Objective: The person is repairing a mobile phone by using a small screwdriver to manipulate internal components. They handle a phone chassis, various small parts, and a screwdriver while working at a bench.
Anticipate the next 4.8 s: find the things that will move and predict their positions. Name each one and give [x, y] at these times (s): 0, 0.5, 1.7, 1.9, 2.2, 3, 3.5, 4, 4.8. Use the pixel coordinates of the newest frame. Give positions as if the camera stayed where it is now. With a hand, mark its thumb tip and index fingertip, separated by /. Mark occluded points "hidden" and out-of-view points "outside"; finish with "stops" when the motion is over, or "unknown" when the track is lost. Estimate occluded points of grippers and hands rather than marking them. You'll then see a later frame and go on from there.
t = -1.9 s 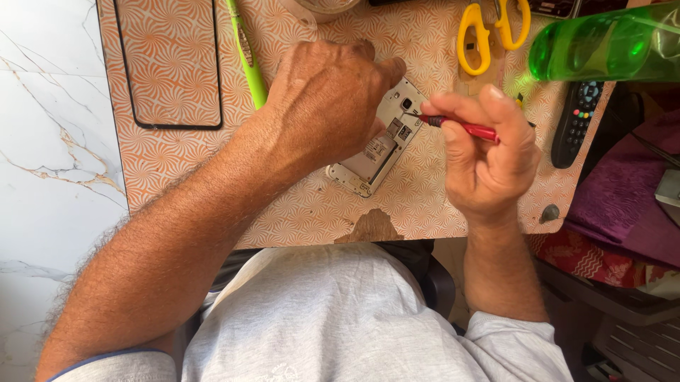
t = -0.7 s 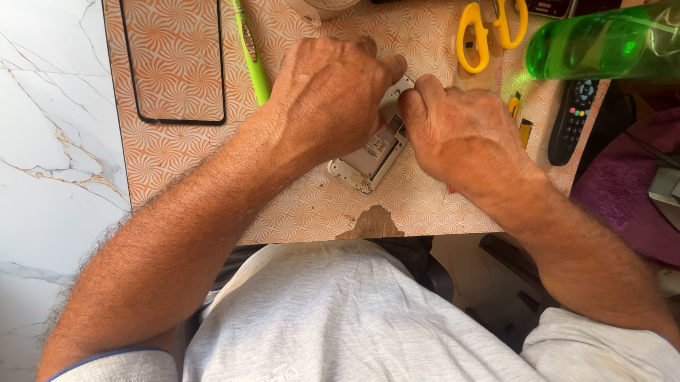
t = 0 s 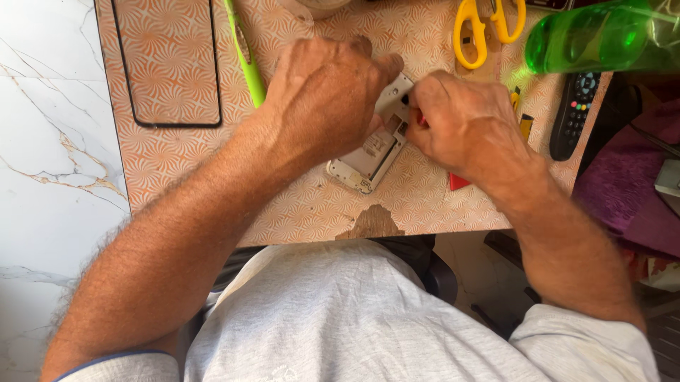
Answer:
small red precision screwdriver: [422, 120] [468, 132] [445, 150] [467, 143] [527, 139] [479, 121] [478, 129] [485, 125] [453, 138]
left hand: [377, 120]/[386, 66] [375, 122]/[384, 61] [381, 126]/[392, 59] [381, 128]/[391, 62] [381, 129]/[394, 64] [374, 128]/[397, 65] [396, 129]/[410, 96] [402, 109]/[395, 111] [397, 112]/[389, 95]
right hand: [405, 118]/[423, 102] [435, 119]/[441, 104] [418, 129]/[414, 113] [429, 121]/[435, 109] [519, 136]/[510, 129] [487, 111]/[505, 110] [490, 123]/[508, 120] [498, 132]/[514, 127] [449, 141]/[466, 141]

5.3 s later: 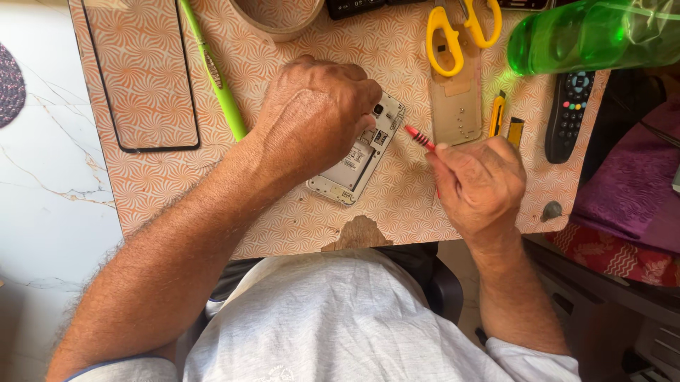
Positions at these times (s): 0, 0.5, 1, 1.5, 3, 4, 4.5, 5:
small red precision screwdriver: [432, 149] [419, 149] [405, 153] [414, 162] [429, 157] [428, 154] [428, 155] [468, 138]
left hand: [375, 125]/[367, 105] [375, 126]/[365, 108] [375, 126]/[365, 107] [376, 122]/[363, 105] [375, 123]/[365, 104] [376, 121]/[366, 104] [377, 122]/[365, 104] [401, 137]/[380, 117]
right hand: [429, 154]/[442, 152] [417, 155]/[426, 151] [402, 160]/[412, 165] [411, 171]/[420, 169] [422, 161]/[433, 157] [420, 160]/[434, 153] [422, 161]/[435, 152] [474, 160]/[473, 142]

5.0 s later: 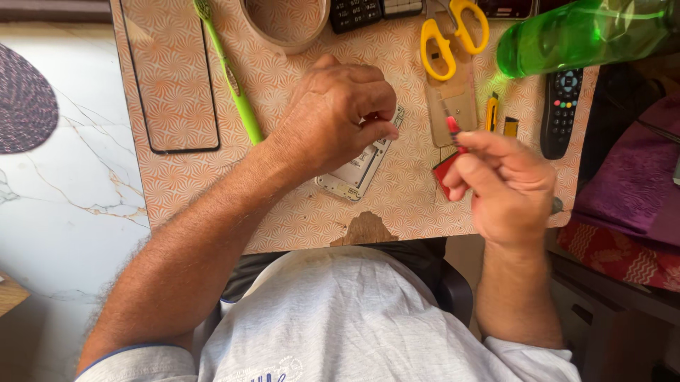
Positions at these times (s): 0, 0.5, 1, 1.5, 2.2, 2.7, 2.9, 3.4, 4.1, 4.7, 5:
small red precision screwdriver: [458, 138] [502, 161] [487, 137] [477, 132] [474, 131] [458, 132] [459, 130] [474, 118] [446, 109] [441, 111] [426, 112]
left hand: [397, 139]/[377, 122] [406, 148]/[382, 128] [411, 146]/[376, 128] [408, 147]/[375, 129] [408, 148]/[371, 128] [393, 125]/[368, 121] [393, 126]/[372, 119] [356, 124]/[343, 104] [353, 139]/[333, 110] stops
right hand: [465, 158]/[463, 141] [500, 188]/[488, 160] [477, 140]/[540, 115] [469, 132]/[528, 115] [465, 131]/[524, 112] [449, 132]/[508, 117] [448, 130]/[507, 114] [463, 121]/[526, 94] [430, 110]/[477, 79] [425, 111]/[467, 82] [411, 112]/[441, 83]

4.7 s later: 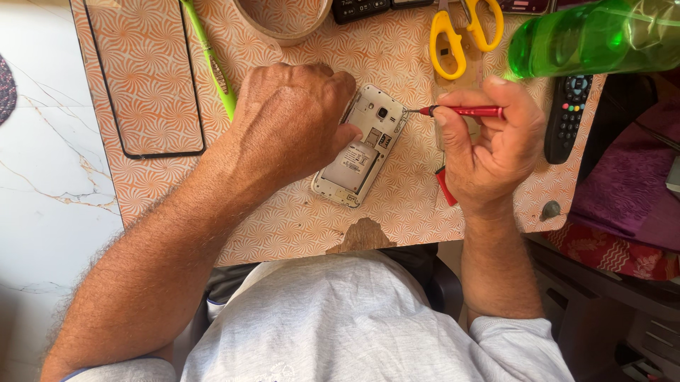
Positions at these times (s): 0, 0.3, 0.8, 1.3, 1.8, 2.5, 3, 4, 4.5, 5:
small red precision screwdriver: [458, 111] [445, 114] [442, 115] [432, 118] [436, 119] [446, 116] [444, 117] [448, 111] [446, 116] [443, 116]
left hand: [357, 135]/[336, 102] [355, 133]/[334, 102] [357, 133]/[334, 98] [358, 133]/[332, 99] [358, 132]/[332, 99] [358, 132]/[334, 96] [359, 130]/[334, 96] [359, 127]/[375, 78] stops
right hand: [439, 110]/[491, 83] [427, 113]/[466, 84] [449, 116]/[465, 85] [439, 124]/[450, 108] [435, 133]/[452, 107] [464, 113]/[473, 82] [439, 126]/[462, 92] [446, 118]/[467, 78] [440, 122]/[461, 88] [450, 108]/[463, 80]

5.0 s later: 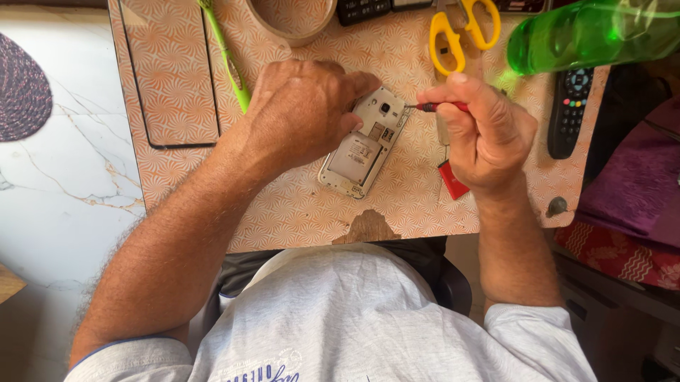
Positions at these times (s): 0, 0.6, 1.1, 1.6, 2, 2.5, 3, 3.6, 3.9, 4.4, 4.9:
small red precision screwdriver: [437, 107] [425, 107] [438, 108] [438, 103] [440, 105] [437, 105] [439, 107] [436, 107] [438, 105] [449, 146] [409, 145]
right hand: [443, 101]/[453, 72] [432, 112]/[442, 86] [427, 115]/[451, 86] [430, 103]/[449, 72] [433, 107]/[449, 74] [430, 102]/[447, 79] [420, 103]/[435, 83] [426, 106]/[444, 79] [424, 105]/[451, 79] [433, 162]/[467, 147] [411, 155]/[417, 149]

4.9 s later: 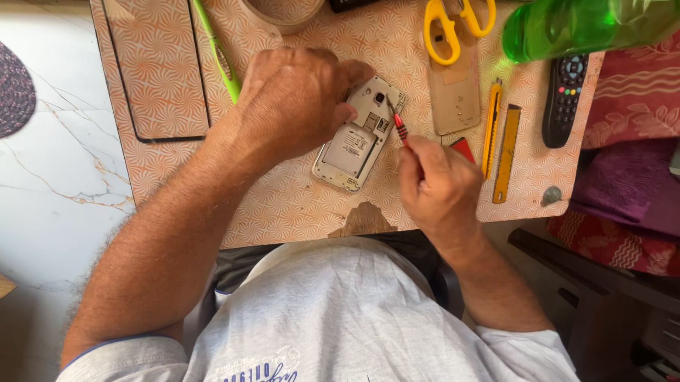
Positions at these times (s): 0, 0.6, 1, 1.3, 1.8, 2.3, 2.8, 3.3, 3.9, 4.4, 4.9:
small red precision screwdriver: [405, 139] [421, 142] [432, 133] [430, 132] [435, 131] [410, 135] [405, 148] [425, 141] [425, 141] [527, 133] [532, 124]
right hand: [406, 149]/[413, 143] [418, 151]/[425, 140] [431, 143]/[439, 131] [432, 143]/[438, 132] [438, 134]/[449, 137] [406, 143]/[415, 138] [408, 163]/[411, 144] [427, 150]/[436, 146] [423, 150]/[435, 139] [536, 167]/[534, 151] [523, 129]/[554, 117]

